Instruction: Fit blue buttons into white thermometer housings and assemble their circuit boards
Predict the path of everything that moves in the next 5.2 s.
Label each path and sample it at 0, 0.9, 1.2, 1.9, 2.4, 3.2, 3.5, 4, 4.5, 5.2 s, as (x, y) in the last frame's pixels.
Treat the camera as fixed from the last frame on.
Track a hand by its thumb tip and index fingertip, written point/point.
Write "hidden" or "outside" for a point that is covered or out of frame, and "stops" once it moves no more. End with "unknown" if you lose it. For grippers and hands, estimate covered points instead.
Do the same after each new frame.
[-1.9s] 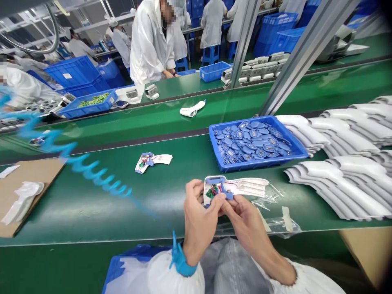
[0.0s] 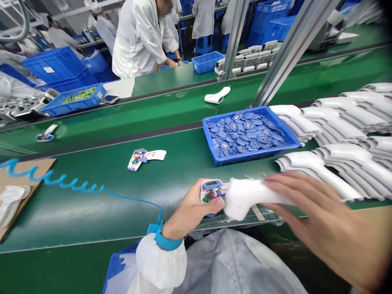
white thermometer housing with circuit board: (217, 194) (226, 203) (220, 199) (216, 193) (212, 199) (204, 211) (204, 205) (202, 197) (176, 187) (193, 181)
white thermometer cover shell: (256, 194) (222, 207) (214, 201) (215, 198) (211, 206) (200, 207) (201, 203) (200, 195) (172, 192) (190, 178)
left hand: (225, 198)/(219, 186) (228, 211)/(217, 194) (221, 203)/(210, 189) (204, 196)/(195, 178) (193, 200)/(189, 181) (217, 217)/(210, 206) (211, 210)/(208, 199) (215, 202)/(204, 193) (176, 195)/(170, 183) (198, 176)/(200, 176)
right hand: (269, 201)/(266, 184) (231, 190)/(220, 182) (221, 189)/(217, 195) (227, 191)/(214, 205) (221, 194)/(211, 194) (198, 182)/(212, 202) (194, 176)/(206, 198) (198, 166)/(201, 185) (216, 136)/(216, 133) (203, 165)/(199, 163)

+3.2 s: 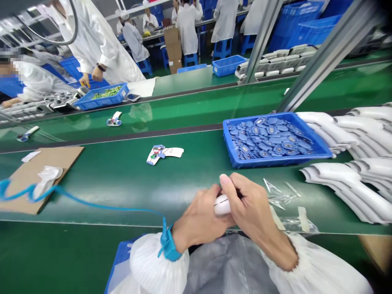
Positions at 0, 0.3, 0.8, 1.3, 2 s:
white thermometer housing with circuit board: (224, 208) (224, 203) (223, 195) (195, 182) (214, 178)
white thermometer cover shell: (222, 203) (222, 200) (221, 192) (194, 186) (212, 175)
left hand: (237, 216)/(230, 205) (230, 209)/(226, 199) (236, 202)/(223, 192) (194, 191)/(190, 178) (220, 174)/(221, 175)
right hand: (222, 179)/(234, 200) (219, 172)/(229, 196) (223, 163)/(223, 183) (238, 137)/(237, 134) (227, 164)/(222, 162)

